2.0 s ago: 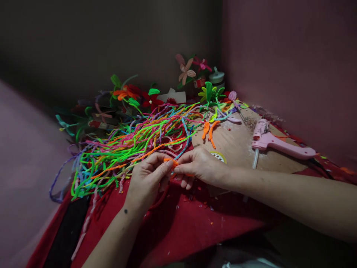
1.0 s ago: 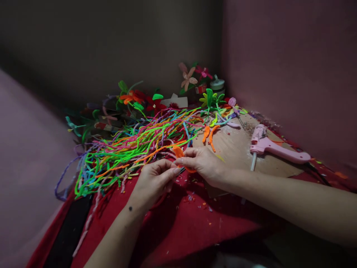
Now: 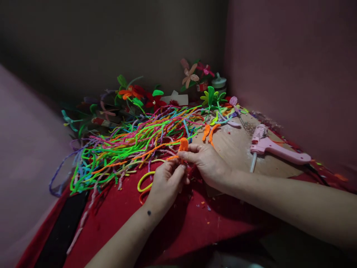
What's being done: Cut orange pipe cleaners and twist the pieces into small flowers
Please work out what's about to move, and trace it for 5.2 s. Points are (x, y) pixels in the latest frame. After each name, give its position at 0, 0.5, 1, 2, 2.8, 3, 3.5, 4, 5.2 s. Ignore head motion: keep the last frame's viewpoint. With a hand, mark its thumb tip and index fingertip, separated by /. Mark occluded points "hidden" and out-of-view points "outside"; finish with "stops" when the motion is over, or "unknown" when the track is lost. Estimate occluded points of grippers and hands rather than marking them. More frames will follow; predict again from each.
orange pipe cleaner petal: (184, 147) (183, 149) (179, 156) (178, 163) (178, 165) (177, 167) (177, 165) (179, 169) (181, 172)
left hand: (190, 164)/(188, 168) (185, 168)/(181, 172) (172, 161)/(170, 169) (179, 167)/(178, 169) (180, 165)/(178, 169) (176, 160)/(174, 172) (171, 160)/(172, 173) (176, 164)/(175, 170) (176, 172)/(177, 171)
right hand: (177, 152)/(179, 157) (175, 155)/(180, 159) (175, 166)/(177, 164) (175, 173)/(179, 175) (180, 176)/(182, 180) (176, 176)/(179, 181) (177, 174)/(178, 177) (176, 172)/(177, 170) (181, 173)/(185, 174)

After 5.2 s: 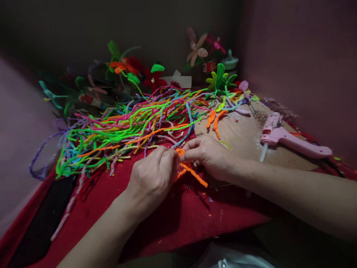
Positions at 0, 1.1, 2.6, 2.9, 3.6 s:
orange pipe cleaner petal: (181, 159) (184, 163) (192, 143) (193, 144) (193, 148)
scissors with red and yellow handles: hidden hidden (144, 159) (147, 161) (154, 165)
left hand: (176, 160)/(176, 159) (174, 161)/(176, 162) (146, 167)/(147, 153) unknown
right hand: (182, 160)/(186, 162) (183, 162)/(187, 161) (192, 144)/(197, 146) (193, 147)/(202, 147) (192, 150)/(201, 149)

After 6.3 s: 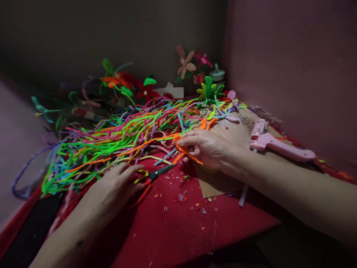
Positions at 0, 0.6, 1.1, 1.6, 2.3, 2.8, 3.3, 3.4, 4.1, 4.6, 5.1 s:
orange pipe cleaner petal: (180, 146) (175, 158) (172, 165) (170, 163) (172, 155) (175, 151) (176, 150) (177, 149) (179, 150) (175, 150) (177, 148)
scissors with red and yellow handles: (148, 179) (118, 192) stops
left hand: (145, 181)/(148, 172) (182, 160)/(181, 170) (178, 170)/(176, 186) (175, 169)/(173, 181) (171, 164)/(168, 175) (175, 166)/(174, 164) (172, 163)/(169, 158) (170, 163)/(169, 161) (169, 167)/(168, 175) (155, 152)/(165, 155) (172, 165)/(170, 184)
right hand: (177, 146)/(182, 144) (172, 148)/(176, 153) (168, 156)/(169, 156) (167, 154)/(170, 162) (169, 160)/(173, 163) (171, 158)/(173, 160) (169, 162)/(172, 164) (170, 161)/(174, 163) (174, 159)/(176, 166) (171, 160)/(173, 166) (170, 158)/(171, 161)

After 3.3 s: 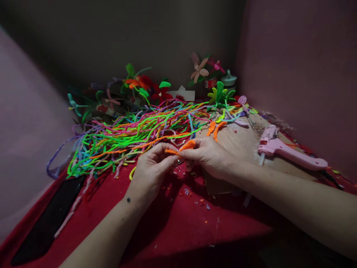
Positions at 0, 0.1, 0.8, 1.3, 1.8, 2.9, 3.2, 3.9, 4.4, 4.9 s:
orange pipe cleaner petal: (185, 147) (186, 146) (188, 147) (184, 146) (187, 145) (184, 145) (195, 131) (213, 129) stops
left hand: (182, 156)/(179, 153) (180, 157)/(179, 155) (178, 161)/(176, 168) (167, 146)/(175, 150) (181, 159)/(179, 176) (182, 157)/(186, 162) (194, 143)/(190, 149) (176, 119)/(176, 123) (133, 128)/(135, 121) (149, 144)/(155, 136)
right hand: (178, 156)/(182, 158) (179, 155)/(183, 158) (183, 154)/(185, 160) (181, 154)/(182, 159) (180, 152)/(181, 155) (187, 131)/(181, 139) (172, 186)/(174, 187) (172, 186)/(179, 186) (169, 191)/(172, 195) (148, 143)/(160, 156)

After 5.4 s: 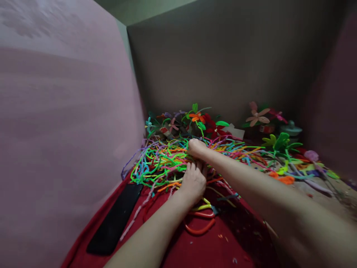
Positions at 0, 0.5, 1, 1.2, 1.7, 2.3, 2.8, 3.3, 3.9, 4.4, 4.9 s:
long orange pipe cleaner: hidden (184, 138) (218, 69) (240, 81) (238, 149) (248, 164) (229, 163) (228, 170) outside outside outside
left hand: (203, 176)/(206, 164) (195, 168)/(195, 153) (196, 171)/(200, 160) (197, 167)/(199, 155) (225, 171)/(228, 179) (225, 177)/(225, 185) (203, 158)/(205, 158) (192, 156)/(192, 159) (200, 157)/(208, 158) (246, 192)/(244, 196) (238, 200)/(243, 208)
right hand: (185, 149)/(186, 145) (194, 144)/(195, 146) (214, 94)/(216, 96) (226, 95)/(229, 98) (230, 152)/(234, 155) (282, 147)/(289, 146) (279, 158)/(280, 158) (271, 164)/(281, 166) (263, 169)/(268, 171) (249, 196)/(245, 197) (253, 207)/(260, 209)

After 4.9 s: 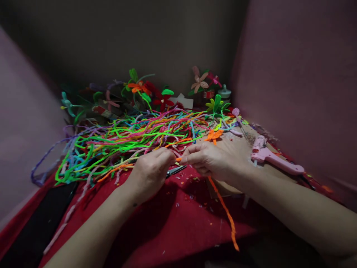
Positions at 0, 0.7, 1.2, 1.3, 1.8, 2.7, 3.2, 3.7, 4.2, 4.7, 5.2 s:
scissors with red and yellow handles: (170, 173) (170, 173) (170, 173) (170, 173) (170, 173) (159, 177) (146, 164) (163, 168) (164, 169) (165, 169) (164, 172)
long orange pipe cleaner: (219, 195) (218, 196) (218, 202) (217, 200) (214, 194) (221, 185) (225, 178) (230, 189) stops
left hand: (174, 162)/(179, 167) (177, 158)/(179, 162) (170, 161)/(176, 162) (171, 161)/(176, 161) (173, 162)/(176, 162) (149, 181)/(152, 184) (152, 172)/(155, 155) (150, 175)/(162, 160) (150, 176)/(164, 163) (153, 177)/(165, 164) (158, 180)/(168, 168)
right hand: (182, 164)/(188, 163) (178, 160)/(185, 166) (179, 160)/(188, 165) (179, 159)/(186, 164) (179, 157)/(179, 159) (188, 152)/(190, 154) (194, 146)/(191, 149) (196, 147)/(192, 151) (195, 149)/(191, 153) stops

